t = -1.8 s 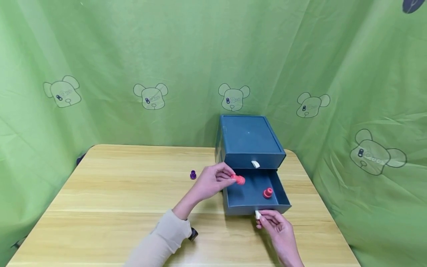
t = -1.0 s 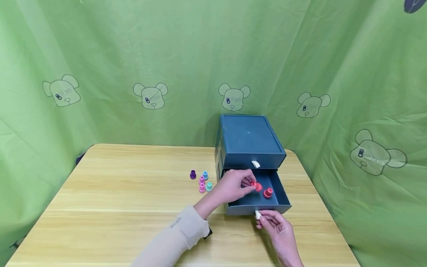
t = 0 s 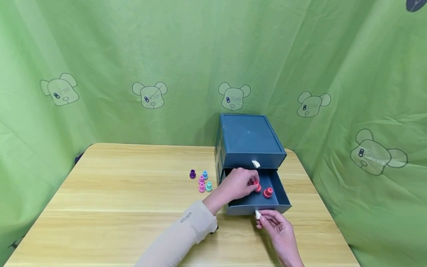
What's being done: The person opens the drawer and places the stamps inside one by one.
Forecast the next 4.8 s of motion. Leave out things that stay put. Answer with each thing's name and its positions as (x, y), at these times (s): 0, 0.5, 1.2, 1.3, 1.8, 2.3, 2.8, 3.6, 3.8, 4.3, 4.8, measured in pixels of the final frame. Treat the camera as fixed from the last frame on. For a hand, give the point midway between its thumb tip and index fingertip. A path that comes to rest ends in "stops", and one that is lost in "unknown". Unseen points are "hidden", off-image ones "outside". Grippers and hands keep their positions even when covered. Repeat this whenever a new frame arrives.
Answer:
left hand: (268, 184) (267, 186) (267, 183) (266, 182) (254, 179) (226, 167) (206, 166) (205, 173) stops

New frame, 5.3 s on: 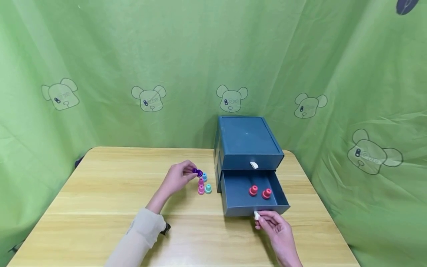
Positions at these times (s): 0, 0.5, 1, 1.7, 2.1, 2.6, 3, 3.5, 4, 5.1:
purple stamp: (197, 172) (207, 173) (220, 173) (239, 180) (244, 181) (245, 182) (245, 184) (243, 185) stops
left hand: (208, 172) (217, 174) (229, 174) (249, 180) (254, 181) (256, 182) (256, 183) (256, 182) (255, 183) (249, 152)

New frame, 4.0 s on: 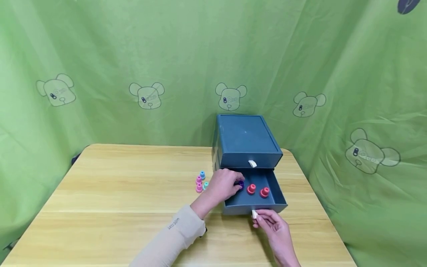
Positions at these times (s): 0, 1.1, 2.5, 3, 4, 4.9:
blue drawer with white tab: (253, 194) (253, 194) (252, 193) (250, 189) (247, 181) (245, 177)
left hand: (253, 182) (248, 151) unknown
right hand: (265, 212) (266, 212) (265, 210) (262, 203) (258, 187) (256, 179)

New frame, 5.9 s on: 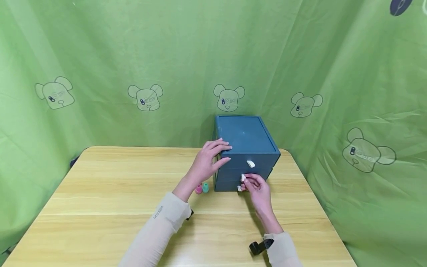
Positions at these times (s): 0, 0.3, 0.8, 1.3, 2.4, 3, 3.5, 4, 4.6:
blue drawer with white tab: (237, 187) (237, 187) (237, 187) (239, 187) (241, 188) (242, 193) (244, 198) (244, 201) (247, 206)
right hand: (254, 177) (254, 177) (259, 181) (251, 187) (250, 191) (253, 200) (254, 209) (257, 216) (260, 225)

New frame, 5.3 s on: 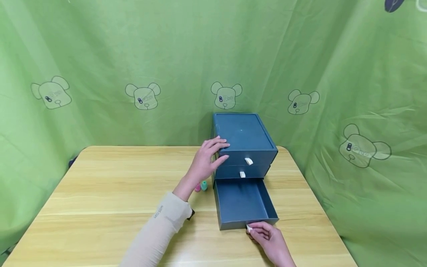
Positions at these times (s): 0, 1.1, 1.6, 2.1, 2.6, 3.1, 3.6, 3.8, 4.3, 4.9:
mint green stamp: (204, 185) (204, 185) (205, 185) (207, 183) (212, 181) (222, 185) (237, 190) (243, 193) (253, 199) (255, 202)
left hand: (239, 150) (218, 180) (217, 181) (218, 179) (220, 179) (230, 182) (245, 188) (250, 190) (260, 196) (264, 198)

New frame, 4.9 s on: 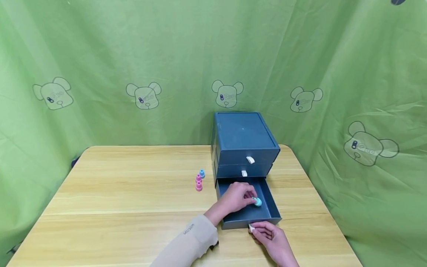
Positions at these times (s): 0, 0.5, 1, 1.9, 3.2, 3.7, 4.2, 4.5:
left hand: (267, 198) (267, 199) (267, 200) (267, 199) (223, 179) (213, 181) stops

